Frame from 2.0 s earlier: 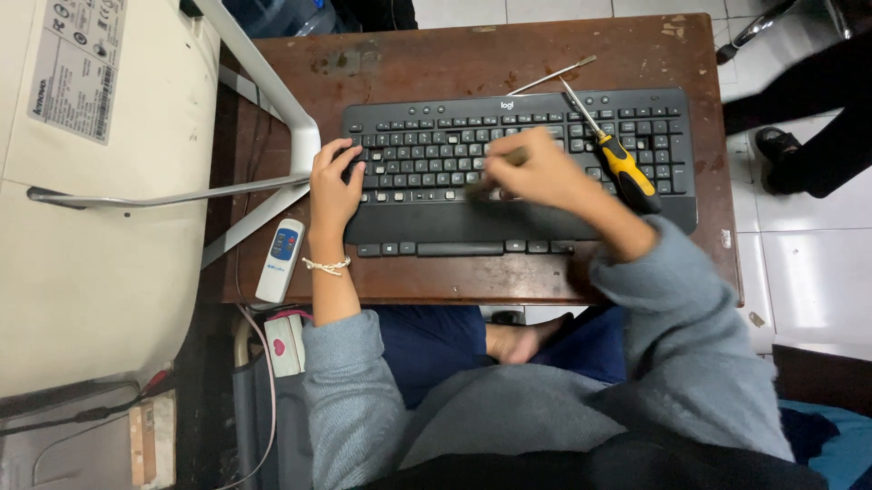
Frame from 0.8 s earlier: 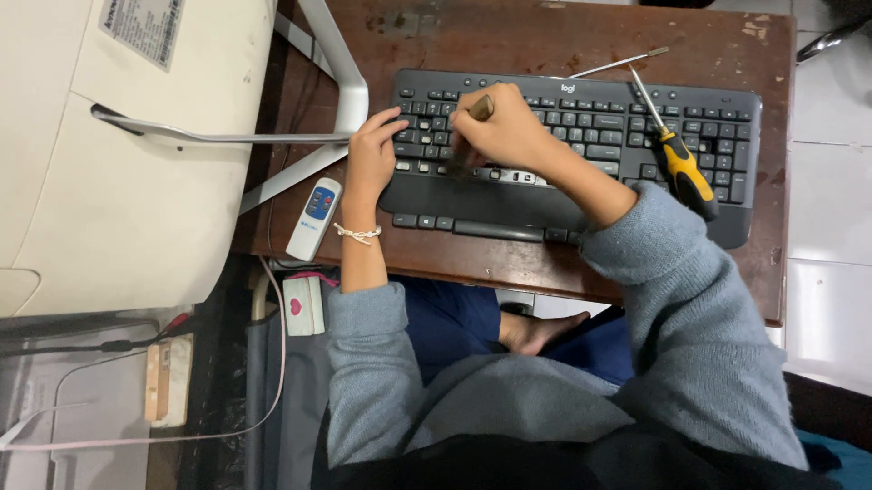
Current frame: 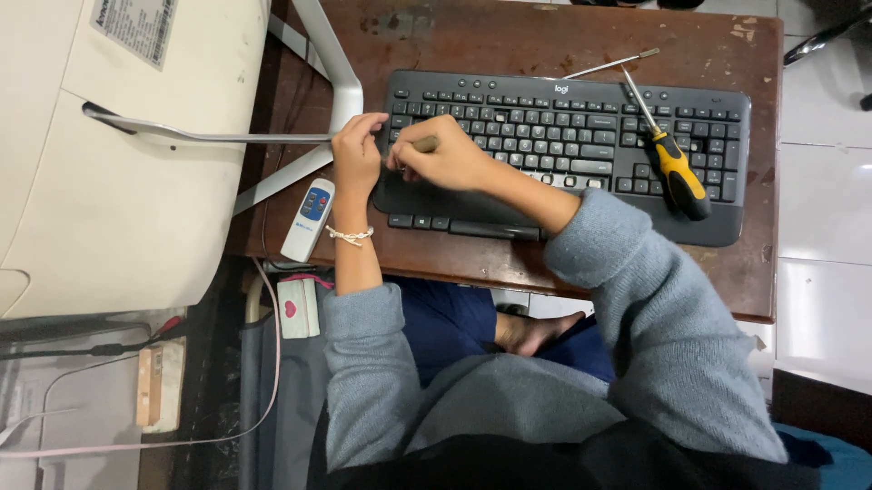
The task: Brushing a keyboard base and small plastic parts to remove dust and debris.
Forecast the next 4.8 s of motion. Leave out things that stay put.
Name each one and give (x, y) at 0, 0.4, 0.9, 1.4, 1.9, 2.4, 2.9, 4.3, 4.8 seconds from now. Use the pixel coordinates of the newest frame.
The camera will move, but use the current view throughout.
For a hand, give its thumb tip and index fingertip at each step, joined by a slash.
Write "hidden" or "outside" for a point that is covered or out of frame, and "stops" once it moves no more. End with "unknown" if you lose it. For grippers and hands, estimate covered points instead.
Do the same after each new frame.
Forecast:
wooden-handled paintbrush: (416, 152) (567, 130) (459, 141) (518, 133) (583, 136) (575, 144) (539, 162) (424, 131) (486, 133)
left hand: (366, 138)/(388, 116) (381, 129)/(394, 120) (384, 129)/(396, 120) (383, 130)/(395, 121) (384, 130)/(396, 121) (386, 126)/(397, 119) (381, 124)/(395, 118) (369, 122)/(390, 113) (376, 125)/(392, 116)
right hand: (405, 149)/(399, 171) (553, 114)/(554, 140) (447, 122)/(450, 155) (503, 122)/(507, 153) (552, 127)/(579, 148) (566, 143)/(559, 154) (519, 164)/(518, 160) (411, 128)/(413, 148) (461, 140)/(474, 158)

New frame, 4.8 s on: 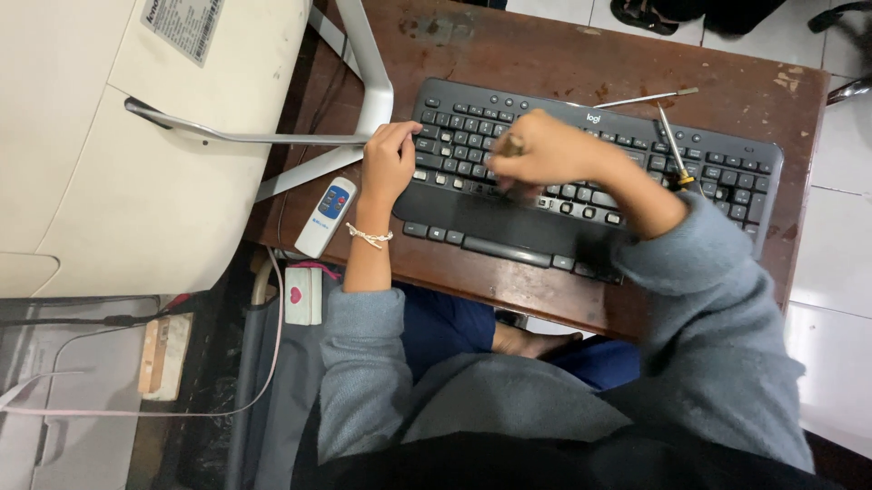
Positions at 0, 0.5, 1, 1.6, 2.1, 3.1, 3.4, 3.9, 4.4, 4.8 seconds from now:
wooden-handled paintbrush: (515, 163) (439, 139) (439, 148) (548, 164) (683, 184) (694, 182) (601, 178) (470, 161) (549, 156) (440, 155)
left hand: (405, 133)/(421, 126) (393, 125)/(410, 106) (392, 124)/(392, 89) (392, 125)/(406, 105) (393, 124)/(406, 109) stops
right hand: (489, 167)/(499, 186) (425, 120)/(428, 146) (411, 131)/(425, 161) (524, 150)/(536, 180) (668, 165)/(662, 197) (685, 160)/(676, 195) (584, 166)/(582, 188) (455, 149)/(458, 174) (516, 138)/(544, 174) (428, 144)/(431, 163)

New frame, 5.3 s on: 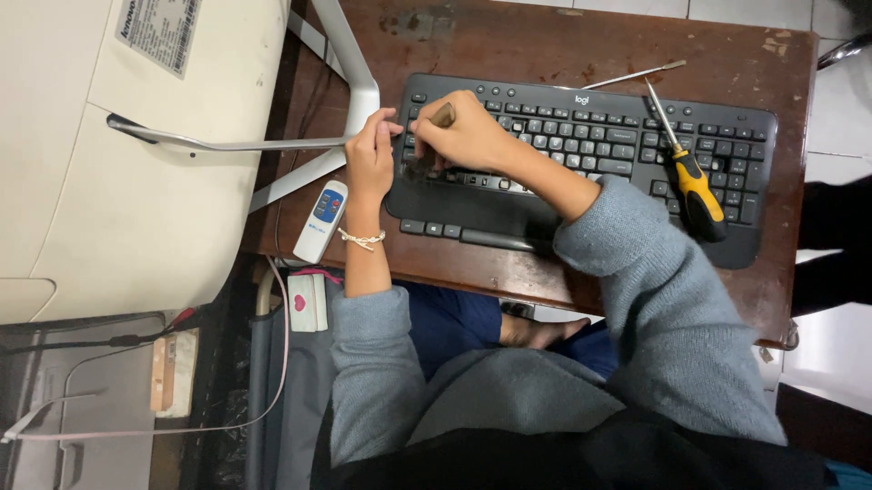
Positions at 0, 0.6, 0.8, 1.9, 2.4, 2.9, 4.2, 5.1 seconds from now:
wooden-handled paintbrush: (432, 137) (482, 148) (552, 144) (441, 138) (552, 139) (588, 168) (653, 151) (579, 165)
right hand: (419, 125)/(418, 150) (468, 142)/(465, 166) (544, 132)/(541, 163) (431, 126)/(427, 148) (546, 126)/(539, 147) (569, 157)/(578, 178) (628, 140)/(628, 170) (572, 169)/(562, 178)

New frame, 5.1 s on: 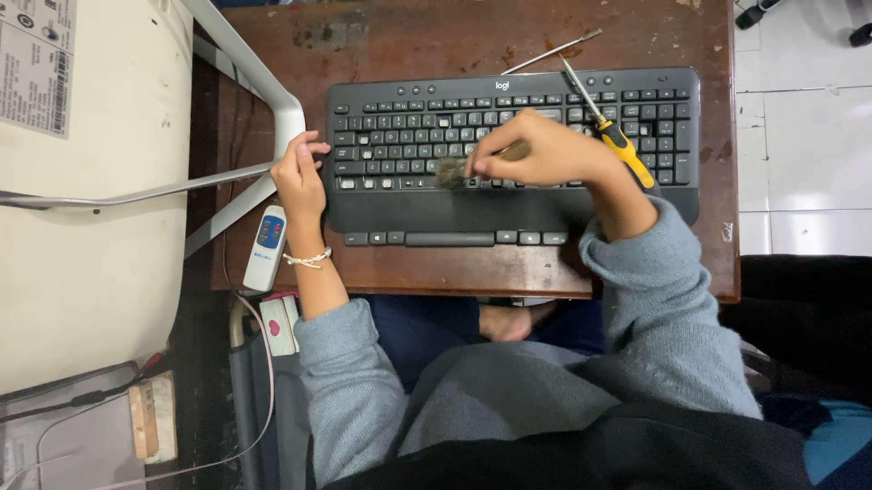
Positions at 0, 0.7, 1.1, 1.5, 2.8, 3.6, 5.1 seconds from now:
wooden-handled paintbrush: (488, 161) (487, 150) (555, 133) (541, 140) (478, 163) (487, 167) (520, 154)
right hand: (480, 166)/(475, 175) (468, 143)/(468, 158) (535, 119)/(537, 151) (540, 130)/(529, 156) (465, 156)/(469, 175) (475, 163)/(478, 181) (500, 146)/(507, 167)

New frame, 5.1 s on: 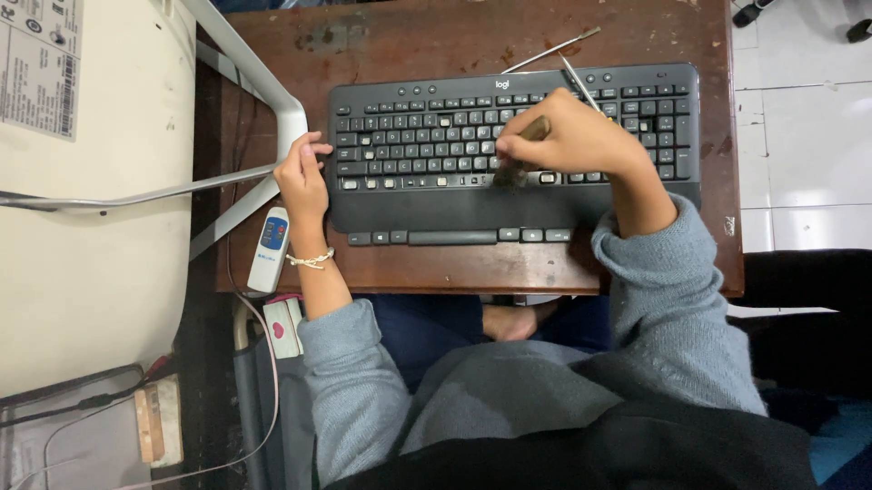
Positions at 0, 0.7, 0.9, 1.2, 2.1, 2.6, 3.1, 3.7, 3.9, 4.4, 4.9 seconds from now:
wooden-handled paintbrush: (523, 150) (694, 75) (746, 96) (773, 101) (681, 100) (665, 87) (628, 105) (638, 99) (606, 131) (636, 112) (654, 106)
dark gray keycap: (557, 234) (557, 234) (557, 234) (564, 243) (542, 119) (532, 107) (530, 109) (529, 106) (531, 106) (518, 110) (516, 104)
left hand: (304, 145)/(320, 134) (338, 165)/(348, 157) (464, 218)/(468, 209) (557, 262)/(561, 234) (555, 125)/(548, 103) (541, 116)/(530, 103) (539, 119)/(529, 102) (537, 118)/(528, 102) (529, 125)/(530, 99) (532, 114)/(536, 89) (508, 106)/(525, 94)
right hand: (502, 142)/(510, 163) (711, 25)/(713, 51) (749, 7)/(759, 59) (814, 33)/(802, 73) (659, 88)/(657, 80) (634, 83)/(637, 71) (599, 112)/(590, 97) (610, 103)/(602, 88) (583, 134)/(568, 124) (613, 111)/(597, 103) (651, 108)/(638, 96)

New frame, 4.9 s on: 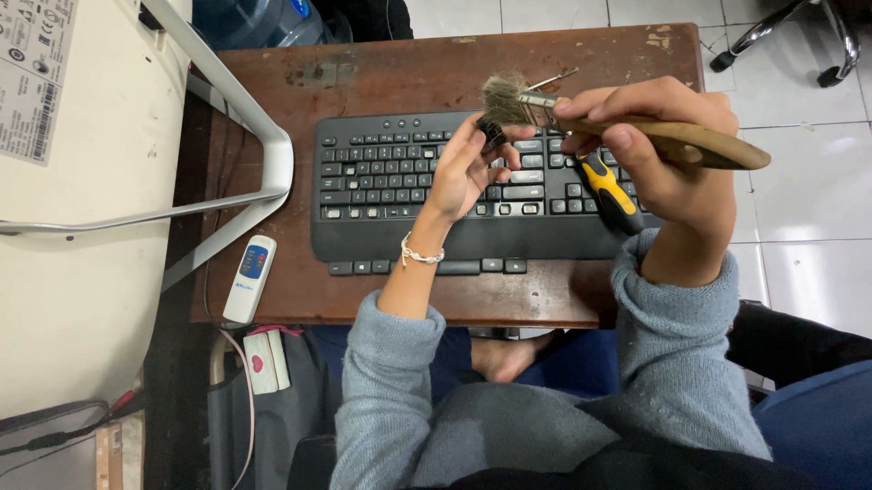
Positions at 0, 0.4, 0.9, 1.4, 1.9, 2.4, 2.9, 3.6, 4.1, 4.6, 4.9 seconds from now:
wooden-handled paintbrush: (613, 127) (579, 138) (597, 140) (599, 140) (597, 132) (591, 146) (591, 149) (622, 141) (608, 159) (612, 143) (636, 131)
dark gray keycap: (492, 132) (502, 138) (496, 138) (505, 150) (515, 151) (515, 156) (515, 160) (499, 137) (501, 133) stops
left hand: (483, 133)/(500, 122) (492, 141)/(509, 121) (491, 140)/(509, 125) (498, 144)/(518, 130) (507, 148)/(523, 128) (507, 148)/(521, 137) (508, 151)/(523, 136) (495, 142)/(511, 126) stops
right hand: (609, 128)/(598, 118) (564, 145)/(554, 143) (583, 127)/(576, 123) (579, 123)/(573, 129) (573, 126)/(564, 124) (571, 144)/(556, 135) (575, 141)/(561, 137) (603, 124)/(594, 123) (583, 144)/(571, 145) (564, 131)/(601, 130) (589, 111)/(625, 118)

